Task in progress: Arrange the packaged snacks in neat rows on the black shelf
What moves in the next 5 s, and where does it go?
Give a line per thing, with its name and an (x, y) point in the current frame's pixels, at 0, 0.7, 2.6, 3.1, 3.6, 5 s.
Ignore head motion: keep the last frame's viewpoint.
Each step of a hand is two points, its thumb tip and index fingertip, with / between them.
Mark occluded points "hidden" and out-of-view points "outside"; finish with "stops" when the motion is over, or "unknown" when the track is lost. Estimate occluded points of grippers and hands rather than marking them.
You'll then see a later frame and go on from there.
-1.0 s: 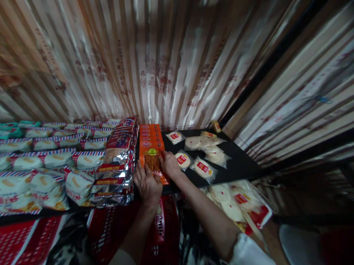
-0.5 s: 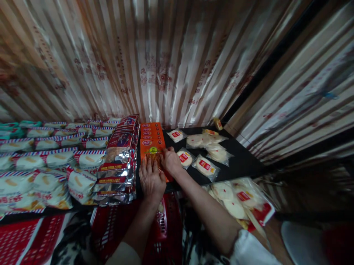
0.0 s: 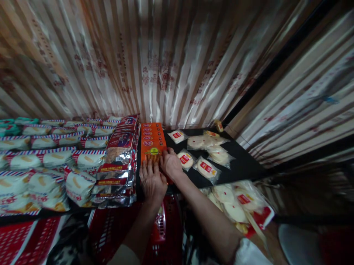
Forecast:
right hand: (162, 156)/(163, 152) (150, 151)/(150, 143) (145, 246)/(142, 238) (142, 258)/(140, 254) outside outside

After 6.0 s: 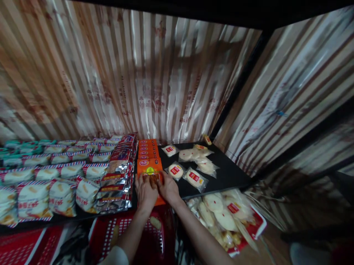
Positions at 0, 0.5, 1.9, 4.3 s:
left hand: (151, 184)/(149, 177) (151, 184)/(149, 177) (151, 185)/(146, 175) (119, 264)/outside
right hand: (159, 180)/(160, 172) (159, 181)/(159, 175) (151, 170)/(150, 164) (146, 251)/(142, 257)

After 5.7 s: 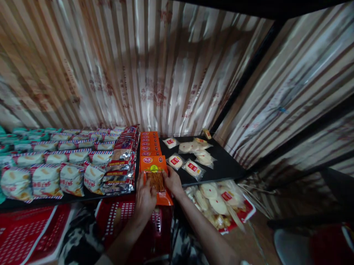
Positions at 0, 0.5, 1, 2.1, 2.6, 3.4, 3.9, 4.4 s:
left hand: (151, 186)/(151, 178) (150, 182)/(151, 173) (154, 182)/(154, 171) (168, 174)/(159, 161) (164, 172)/(159, 162) (162, 170)/(157, 161) stops
right hand: (165, 171)/(165, 166) (162, 170)/(162, 163) (161, 170)/(161, 165) (150, 151)/(153, 144) (148, 148)/(154, 143) (147, 148)/(153, 142) (146, 146)/(151, 142) (140, 147)/(139, 143)

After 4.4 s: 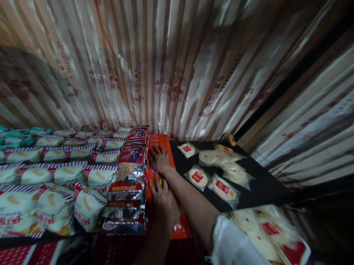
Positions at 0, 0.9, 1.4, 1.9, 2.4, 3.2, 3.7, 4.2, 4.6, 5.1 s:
red basket of rice crackers: (265, 239) (265, 239) (265, 239) (265, 239) (265, 239) (265, 239) (265, 239) (265, 239) (265, 239) (258, 243)
left hand: (179, 193)/(174, 176) (181, 193)/(171, 177) (177, 189)/(170, 177) (178, 189)/(170, 178) (177, 190)/(170, 177) (178, 190)/(170, 177) (207, 257)/(214, 246) outside outside outside
right hand: (149, 156)/(148, 151) (183, 159)/(178, 154) (176, 167)/(172, 161) (181, 163)/(178, 157) unknown

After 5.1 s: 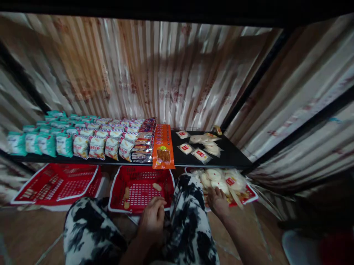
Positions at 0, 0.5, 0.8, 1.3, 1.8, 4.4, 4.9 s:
left hand: (161, 206)/(168, 206) (164, 218)/(169, 218) (166, 223)/(170, 221) (198, 251)/(197, 245) outside unknown
right hand: (210, 196)/(209, 188) (210, 198)/(209, 189) (213, 198)/(210, 190) (220, 196)/(217, 196) (227, 200)/(220, 196) unknown

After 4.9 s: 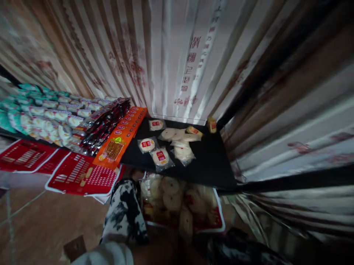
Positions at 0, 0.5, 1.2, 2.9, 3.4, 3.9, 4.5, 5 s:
round rice cracker packet with red label: (157, 124) (157, 124) (157, 124) hidden (154, 116) (151, 114) stops

